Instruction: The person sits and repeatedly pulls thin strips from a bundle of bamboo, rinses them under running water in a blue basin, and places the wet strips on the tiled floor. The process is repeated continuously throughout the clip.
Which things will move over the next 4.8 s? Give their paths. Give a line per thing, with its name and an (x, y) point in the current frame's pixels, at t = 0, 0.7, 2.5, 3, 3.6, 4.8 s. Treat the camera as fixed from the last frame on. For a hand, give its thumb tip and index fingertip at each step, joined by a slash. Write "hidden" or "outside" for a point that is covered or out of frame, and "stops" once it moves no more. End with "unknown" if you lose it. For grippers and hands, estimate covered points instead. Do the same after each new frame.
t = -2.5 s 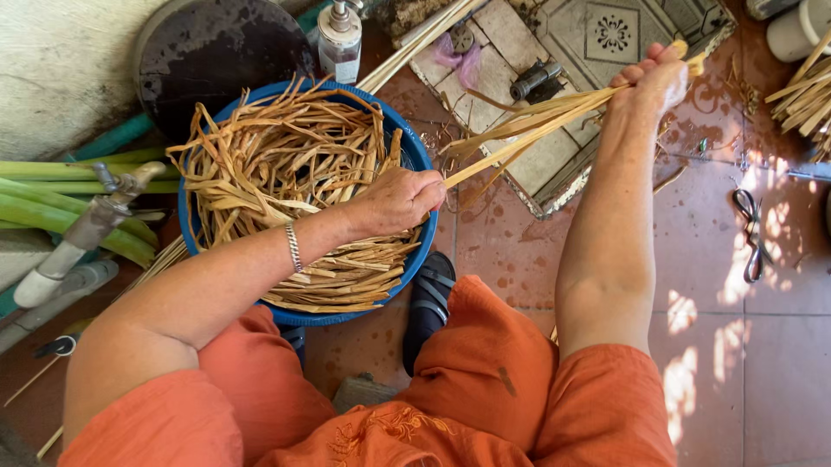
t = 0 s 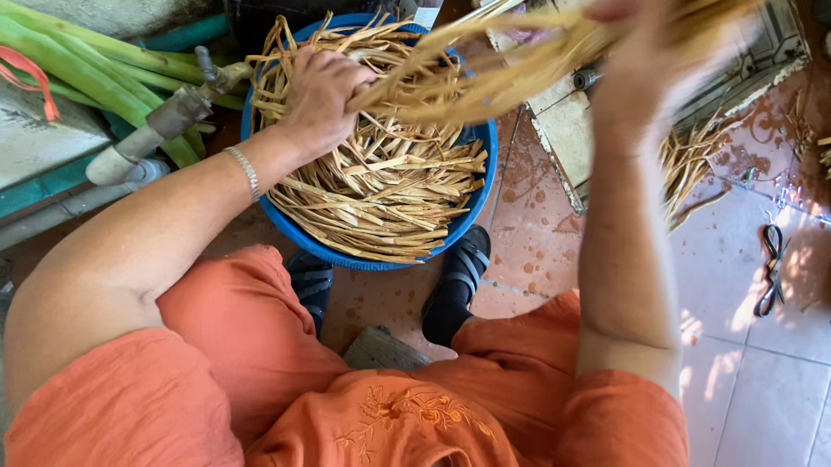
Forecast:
small bunch of tan strips: hidden hidden (751, 244) (638, 251) hidden hidden
left hand: (368, 99)/(378, 99) (349, 172)/(371, 136) unknown
right hand: outside (402, 192)/(390, 160) (777, 294)/(767, 284) (653, 319)/(641, 309) (611, 310)/(618, 311) (467, 101)/(474, 89)

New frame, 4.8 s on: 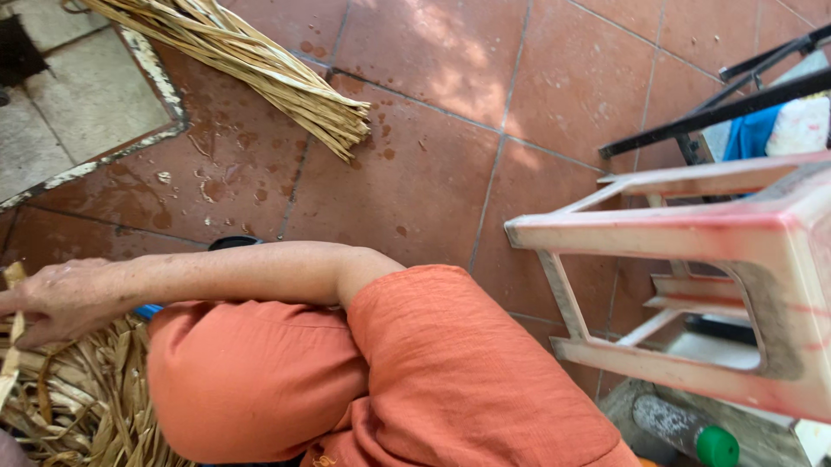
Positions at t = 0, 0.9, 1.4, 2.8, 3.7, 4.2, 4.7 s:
white and red plastic stool: (701, 272) (703, 291) (619, 138) outside stops
large bundle of tan strips: (247, 58) (247, 58) (247, 58) (246, 71) (186, 68) outside outside
long tan strip: hidden (48, 328) (46, 319) (64, 348) (87, 335) (78, 342) (64, 341)
long tan strip: hidden (50, 334) (57, 323) (84, 360) hidden hidden hidden
left hand: (48, 384)/(46, 380) (66, 361)/(64, 361) (82, 348)/(79, 344) (101, 386)/(96, 379) (121, 382)/(114, 376) (124, 383)/(120, 380) (126, 366)/(123, 365)
right hand: (27, 347)/(11, 325) (585, 268)/(576, 230) (565, 104)/(576, 35) (331, 157)/(342, 85) (235, 116)/(234, 108) unknown

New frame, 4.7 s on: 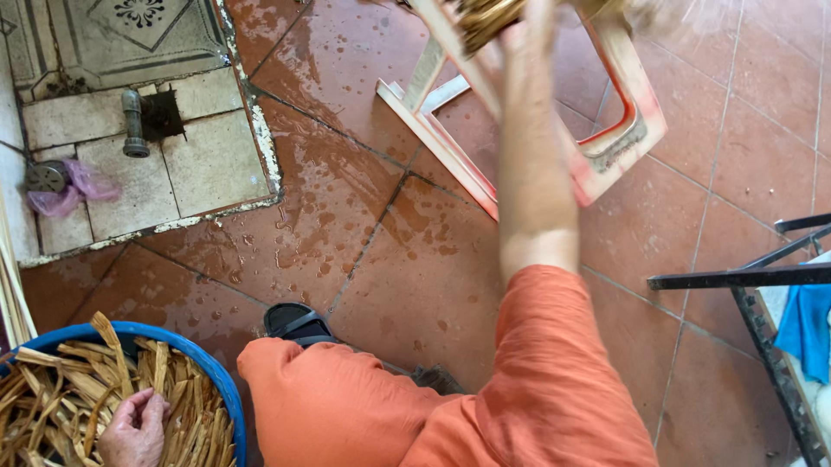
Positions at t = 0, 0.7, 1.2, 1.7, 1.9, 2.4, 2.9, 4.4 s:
long tan strip: (117, 357) (135, 357) (111, 357) outside outside outside (103, 258) (182, 335)
left hand: (159, 392)/(157, 390) (155, 403)/(152, 393) (92, 395)/(100, 381) outside/(20, 406) outside/(5, 411) (38, 403)/(63, 395) (118, 421)/(128, 424) (61, 417)/(11, 415)
right hand: outside (464, 37)/(460, 54) (138, 304)/(134, 298) outside outside unknown

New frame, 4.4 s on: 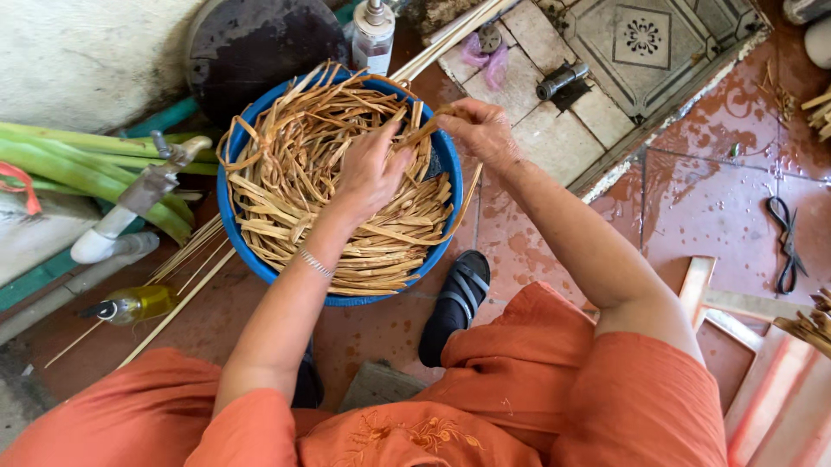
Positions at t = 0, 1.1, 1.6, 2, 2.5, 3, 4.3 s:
long tan strip: (465, 201) (509, 74) (515, 127) (551, 173) (544, 179) (530, 203) (474, 192)
long tan strip: (418, 134) (521, 90) (522, 148) (536, 158) (519, 182) (504, 196) (487, 167)
long tan strip: hidden hidden hidden hidden hidden (347, 134) (437, 113)
left hand: (406, 155)/(395, 125) (464, 134)/(462, 146) (439, 208)/(431, 214) (403, 246)/(397, 247) (363, 181)/(371, 187) (349, 154)/(339, 156) (422, 137)/(427, 118)
right hand: (443, 123)/(443, 118) outside (696, 10)/(677, 10) (773, 79)/(754, 72) (698, 10)/(682, 37) (626, 20)/(623, 39) (466, 54)/(455, 52)

